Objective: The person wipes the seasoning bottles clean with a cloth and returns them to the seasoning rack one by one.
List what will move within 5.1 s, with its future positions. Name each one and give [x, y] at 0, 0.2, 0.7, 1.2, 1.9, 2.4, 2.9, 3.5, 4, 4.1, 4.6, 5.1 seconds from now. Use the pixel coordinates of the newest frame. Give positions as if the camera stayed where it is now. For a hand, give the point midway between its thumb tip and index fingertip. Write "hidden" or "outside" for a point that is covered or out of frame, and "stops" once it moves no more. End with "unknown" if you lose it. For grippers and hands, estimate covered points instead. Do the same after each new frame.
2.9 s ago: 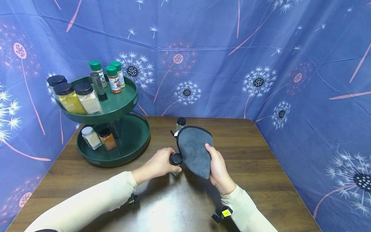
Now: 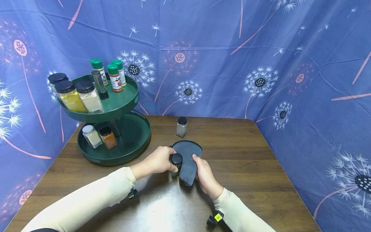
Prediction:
black-lidded jar of green herbs: [176, 164] [176, 164] [176, 164] [176, 164] [175, 163] [175, 163] [176, 156] [178, 156] [176, 149] [175, 148] [179, 154] [177, 151]
gray and pink cleaning cloth: [188, 160] [189, 158] [190, 153] [188, 159] [194, 153] [196, 153] [196, 152] [190, 156] [186, 165] [188, 163] [191, 157] [188, 163]
left hand: [180, 166] [180, 167] [180, 167] [180, 166] [181, 167] [180, 167] [180, 160] [183, 159] [180, 152] [179, 152] [183, 157] [182, 154]
right hand: [195, 158] [195, 157] [200, 152] [194, 159] [205, 150] [207, 151] [205, 153] [200, 150] [199, 155] [202, 154] [203, 151] [201, 155]

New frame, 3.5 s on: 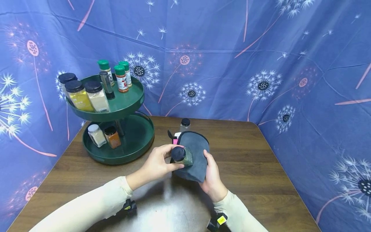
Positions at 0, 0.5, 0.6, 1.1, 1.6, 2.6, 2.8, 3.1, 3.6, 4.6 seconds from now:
black-lidded jar of green herbs: [182, 156] [181, 149] [179, 148] [183, 154] [181, 151] [182, 151] [182, 149] [179, 147] [173, 147] [147, 137]
gray and pink cleaning cloth: [194, 157] [189, 166] [191, 163] [194, 158] [191, 164] [193, 160] [195, 160] stops
left hand: [187, 159] [184, 153] [183, 152] [186, 157] [186, 155] [187, 154] [185, 152] [183, 150] [177, 148] [152, 137]
right hand: [203, 151] [202, 155] [206, 155] [207, 152] [205, 156] [205, 153] [208, 154] [211, 153] stops

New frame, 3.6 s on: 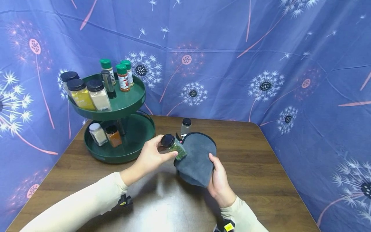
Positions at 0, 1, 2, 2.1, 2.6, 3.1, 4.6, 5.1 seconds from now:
black-lidded jar of green herbs: [174, 147] [148, 136] [133, 133] [133, 133] [131, 139] stops
gray and pink cleaning cloth: [196, 159] [198, 159] [199, 161] [200, 161] [201, 161] [201, 162] [202, 162] [205, 163]
left hand: [178, 148] [153, 137] [135, 130] [134, 132] [132, 139] [132, 140] [136, 130] [152, 128]
right hand: [211, 155] [212, 156] [213, 158] [214, 158] [215, 158] [216, 158] [217, 159] [220, 159]

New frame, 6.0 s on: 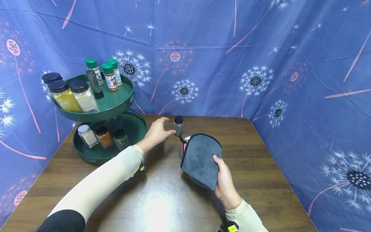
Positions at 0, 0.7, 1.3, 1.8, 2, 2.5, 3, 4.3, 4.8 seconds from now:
black-lidded jar of gray seasoning: [178, 126] [178, 125] [178, 125] [177, 122] [177, 123] [172, 143] [169, 155] [169, 161] [168, 163]
gray and pink cleaning cloth: [201, 160] [201, 161] [200, 162] [202, 162] [203, 161] [203, 160] [201, 158] [177, 146] [170, 147]
left hand: [174, 125] [182, 125] [182, 124] [182, 122] [181, 123] [177, 143] [174, 156] [174, 162] [172, 160]
right hand: [216, 157] [215, 158] [215, 159] [217, 158] [218, 158] [218, 156] [216, 154] [182, 149] [169, 155]

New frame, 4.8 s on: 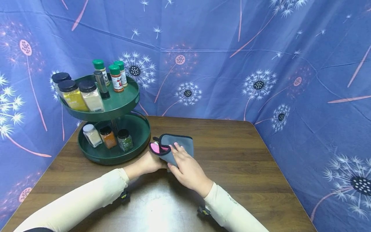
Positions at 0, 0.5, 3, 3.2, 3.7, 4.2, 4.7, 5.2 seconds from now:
gray and pink cleaning cloth: [174, 148] [172, 152] [171, 153] [175, 154] [183, 153] [187, 147] [184, 156] [185, 147]
right hand: [172, 156] [182, 160] [179, 159] [182, 161] [188, 156] [195, 148] [189, 158] [193, 148]

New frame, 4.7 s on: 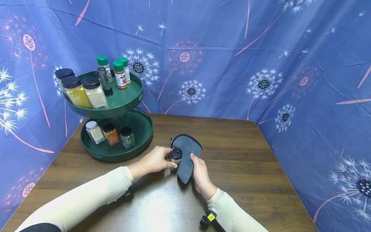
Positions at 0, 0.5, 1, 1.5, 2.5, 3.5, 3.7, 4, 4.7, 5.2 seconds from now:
gray and pink cleaning cloth: [187, 155] [189, 146] [188, 154] [192, 149] [195, 146] [189, 147] [188, 144] [187, 154] [189, 149] [190, 149]
right hand: [192, 157] [197, 147] [195, 155] [203, 147] [206, 144] [198, 147] [199, 145] [195, 155] [197, 152] [198, 150]

